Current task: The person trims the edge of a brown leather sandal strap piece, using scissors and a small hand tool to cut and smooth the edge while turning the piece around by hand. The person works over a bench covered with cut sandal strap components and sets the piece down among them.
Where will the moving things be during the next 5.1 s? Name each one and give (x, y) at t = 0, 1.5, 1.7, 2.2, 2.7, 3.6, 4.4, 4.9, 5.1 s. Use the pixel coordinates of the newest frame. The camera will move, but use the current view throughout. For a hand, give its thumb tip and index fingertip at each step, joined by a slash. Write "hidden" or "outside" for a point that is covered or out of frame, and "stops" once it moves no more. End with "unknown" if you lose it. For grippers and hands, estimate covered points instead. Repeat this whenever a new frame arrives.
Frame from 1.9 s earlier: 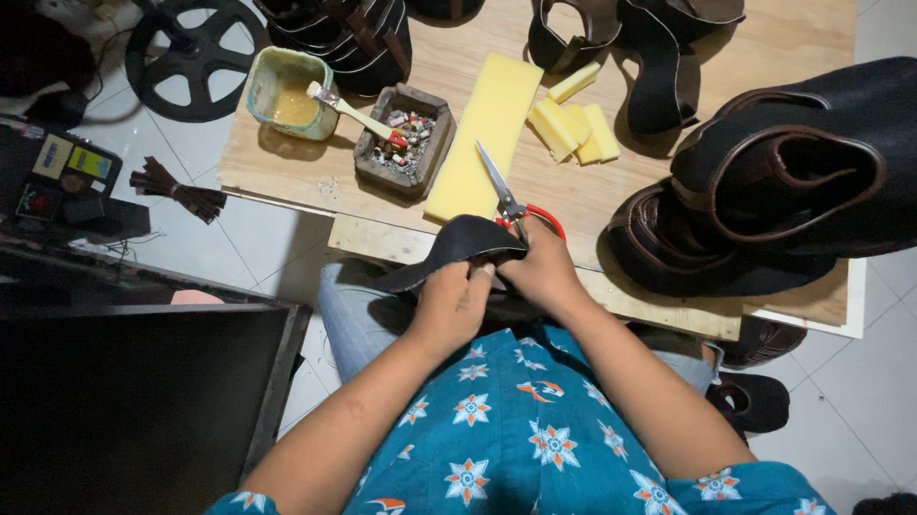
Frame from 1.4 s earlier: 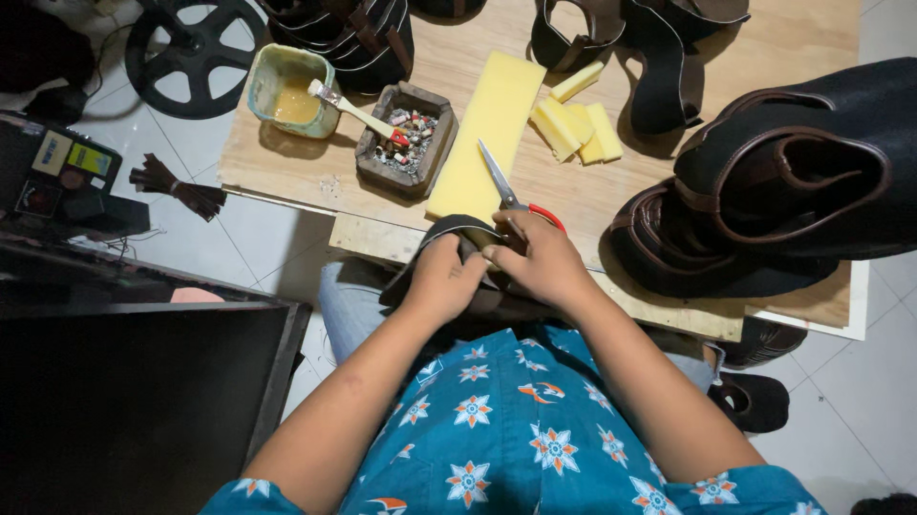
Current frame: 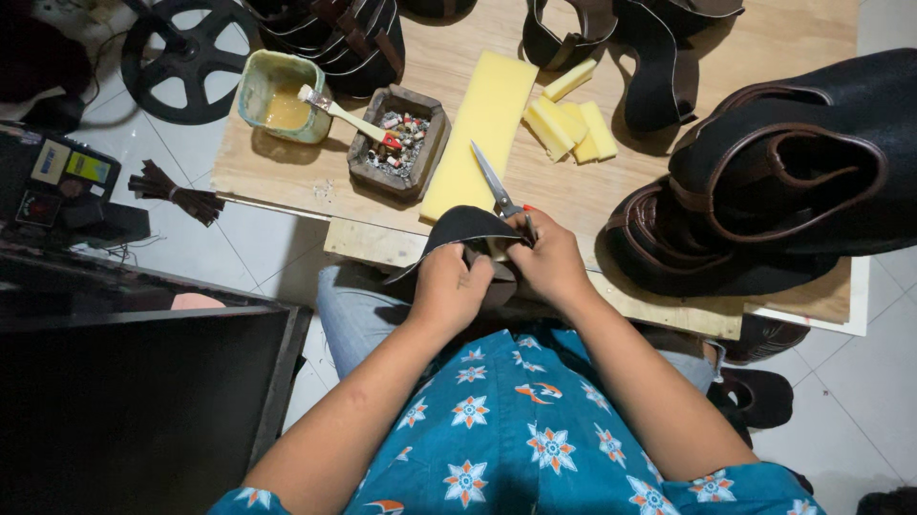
black and brown leather shoe upper: (464, 240) (470, 267) (474, 268) (463, 265) (459, 258) (493, 120) (490, 201) (454, 321) (445, 338)
left hand: (484, 258)/(467, 272) (475, 256)/(475, 270) (482, 258)/(483, 277) (475, 247)/(489, 258) (468, 248)/(476, 244) (538, 308)/(504, 259) (480, 302)/(481, 265) (459, 242)/(454, 219) (452, 267)/(486, 271)
right hand: (511, 243)/(509, 226) (500, 259)/(500, 237) (510, 251)/(509, 233) (501, 254)/(512, 243) (494, 259)/(517, 234) (534, 228)/(528, 235) (537, 209)/(533, 224) (495, 257)/(502, 240) (482, 281)/(490, 253)

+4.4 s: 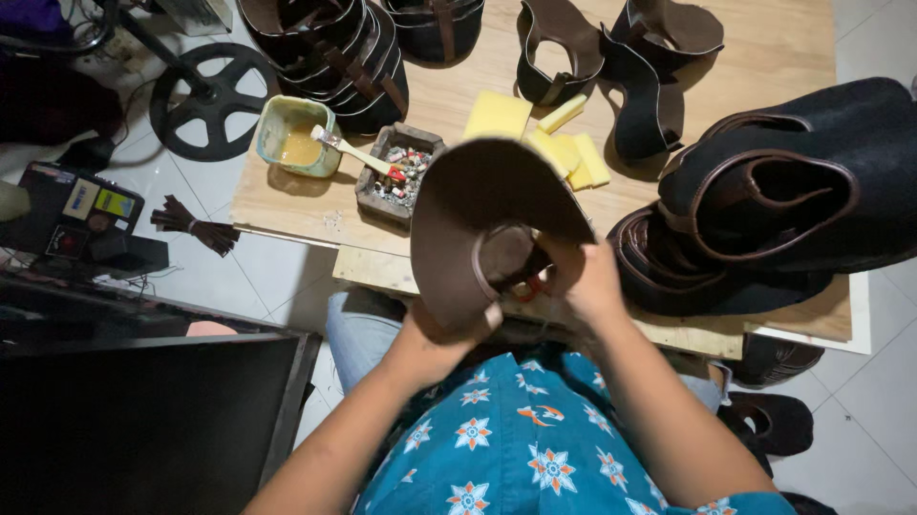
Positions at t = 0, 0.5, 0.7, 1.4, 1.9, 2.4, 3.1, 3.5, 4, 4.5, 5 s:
black and brown leather shoe upper: (490, 226) (456, 342) (447, 358) (453, 328) (469, 324) (467, 319) (476, 320) (476, 322) (468, 319) (461, 324) (468, 326)
thin metal hand tool: hidden hidden hidden (486, 263) (491, 259) (489, 256) (505, 242) (496, 249) (500, 240) stops
left hand: (482, 324)/(483, 288) (459, 266)/(454, 244) (452, 289)/(485, 292) (474, 285)/(475, 272) (451, 256)/(457, 247) (451, 258)/(458, 258) (475, 261)/(471, 247) (478, 261)/(477, 251) (473, 249)/(472, 258) (473, 254)/(474, 247) (471, 262)/(460, 249)
right hand: (535, 233)/(532, 248) (495, 279)/(502, 263) (482, 303)/(490, 275) (488, 279)/(486, 258) (480, 280)/(488, 262) (485, 269)/(501, 262) (492, 262)/(498, 244) (484, 260)/(493, 250) (480, 254)/(493, 225) (478, 267)/(486, 242) (482, 274)/(506, 254)

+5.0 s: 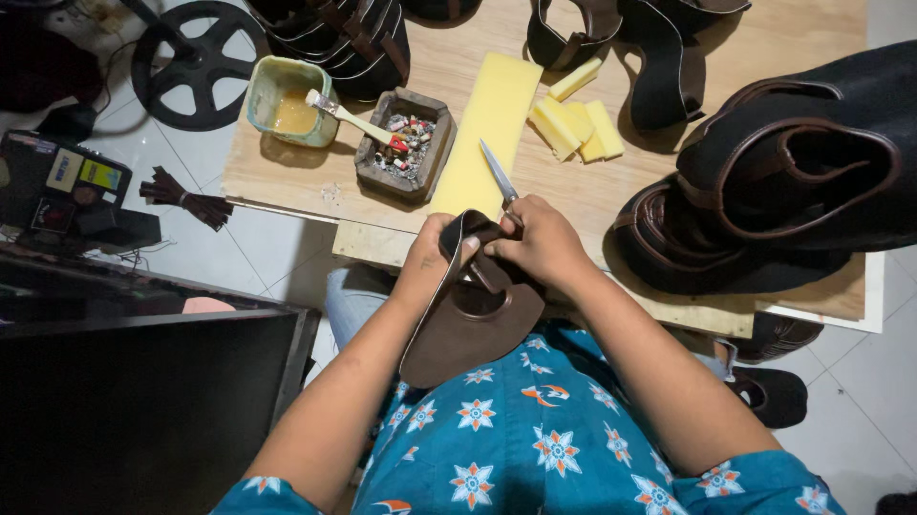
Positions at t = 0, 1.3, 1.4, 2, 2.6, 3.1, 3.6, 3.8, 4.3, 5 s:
black and brown leather shoe upper: (473, 305) (447, 307) (451, 307) (460, 304) (468, 287) (448, 285) stops
thin metal hand tool: (512, 219) (607, 216) (581, 219) (561, 223) (512, 233) (514, 239) (504, 232) stops
left hand: (477, 238)/(465, 225) (451, 252)/(452, 218) (454, 250)/(454, 220) (467, 252)/(459, 226) (454, 249)/(437, 244) (459, 250)/(445, 245) (462, 250)/(452, 252) (469, 243)/(445, 245) stops
right hand: (488, 251)/(513, 231) (590, 209)/(567, 203) (582, 213)/(568, 208) (555, 215)/(539, 226) (514, 235)/(516, 231) (510, 240)/(510, 234) (506, 234)/(508, 227) (503, 243)/(504, 236) (494, 239)/(493, 233) (493, 237)/(495, 229)

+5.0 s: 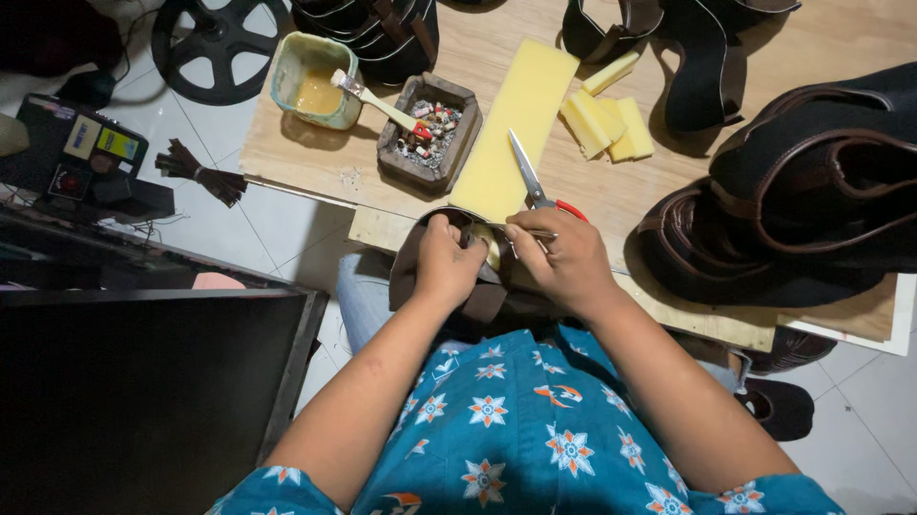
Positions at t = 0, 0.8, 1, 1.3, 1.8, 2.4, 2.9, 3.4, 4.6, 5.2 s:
black and brown leather shoe upper: (466, 275) (469, 270) (467, 270) (467, 269) (472, 252) (482, 253) (486, 251) (482, 243) (470, 249) (473, 245)
left hand: (485, 240)/(459, 238) (486, 239)/(462, 237) (484, 239)/(458, 237) (486, 237)/(457, 232) (492, 248)/(479, 233) (501, 283)/(497, 249) (500, 277)/(499, 239) (511, 260)/(506, 240) (511, 274)/(494, 230) (491, 282)/(487, 241)
right hand: (513, 233)/(515, 225) (504, 240)/(506, 228) (516, 236)/(517, 229) (515, 238)/(517, 233) (503, 268)/(523, 247) (515, 274)/(527, 251) (511, 272)/(518, 249) (514, 255)/(533, 223) (514, 246)/(516, 254) (498, 248)/(512, 229)

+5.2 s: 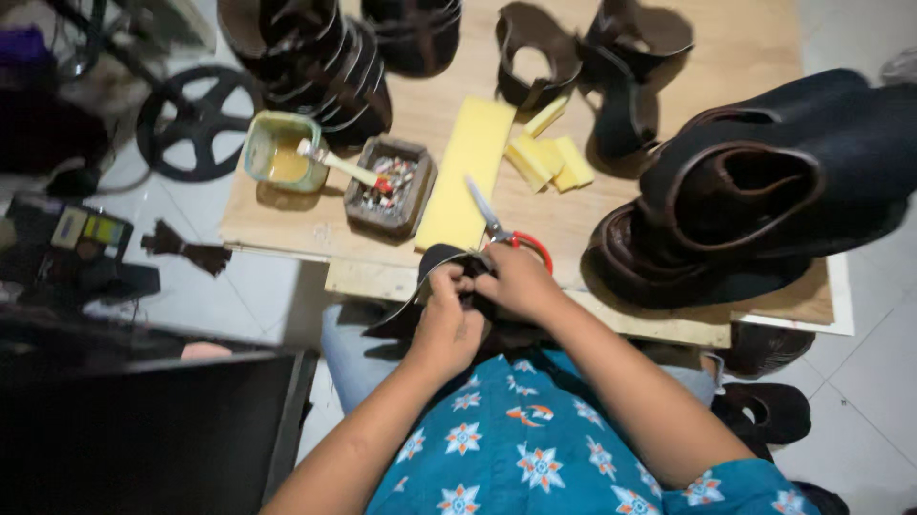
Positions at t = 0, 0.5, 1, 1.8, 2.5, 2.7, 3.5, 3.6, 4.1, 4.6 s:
black and brown leather shoe upper: (444, 280) (441, 237) (489, 206) (455, 348) (476, 289) (553, 171) (564, 257) (564, 258) (519, 184) (468, 164)
thin metal hand tool: hidden hidden hidden (524, 285) (568, 292) (565, 297) (552, 312) (556, 306) (575, 279) (594, 252)
left hand: (465, 313)/(457, 275) (463, 283)/(462, 260) unknown
right hand: (469, 280)/(480, 262) (456, 246)/(473, 231) (493, 240)/(492, 230) (505, 296)/(523, 289) (537, 262)/(525, 256) (559, 241)/(552, 234) (560, 259)/(549, 252) (556, 257)/(547, 259) (536, 255)/(542, 237) (554, 245)/(552, 232)

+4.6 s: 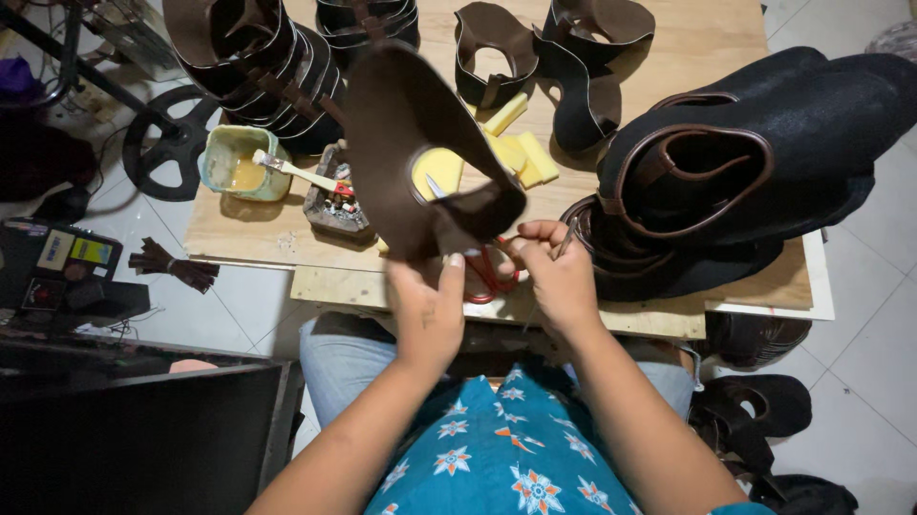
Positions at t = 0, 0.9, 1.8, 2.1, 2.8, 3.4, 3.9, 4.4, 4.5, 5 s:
black and brown leather shoe upper: (423, 164) (432, 270) (416, 282) (417, 288) (422, 293) (487, 343) (473, 357) (461, 362) (455, 371) (469, 338)
thin metal hand tool: (560, 248) (552, 259) (536, 258) (535, 251) (524, 260) (513, 238) (490, 273) (488, 293) (491, 308) (491, 266)
left hand: (454, 261)/(425, 239) (469, 318)/(476, 346) (490, 258)/(492, 262) (494, 256)/(494, 259) (484, 272)/(501, 246) (463, 293)/(467, 265) (476, 305)/(468, 273) (466, 310)/(456, 276) (461, 307)/(452, 275) (456, 276)/(451, 261)
right hand: (519, 243)/(517, 229) (514, 270)/(519, 258) (503, 265)/(507, 260) (514, 252)/(521, 251) (497, 280)/(506, 252) (498, 281)/(490, 263) (480, 303)/(483, 291) (476, 312)/(486, 298) (477, 317)/(483, 304) (497, 278)/(492, 262)

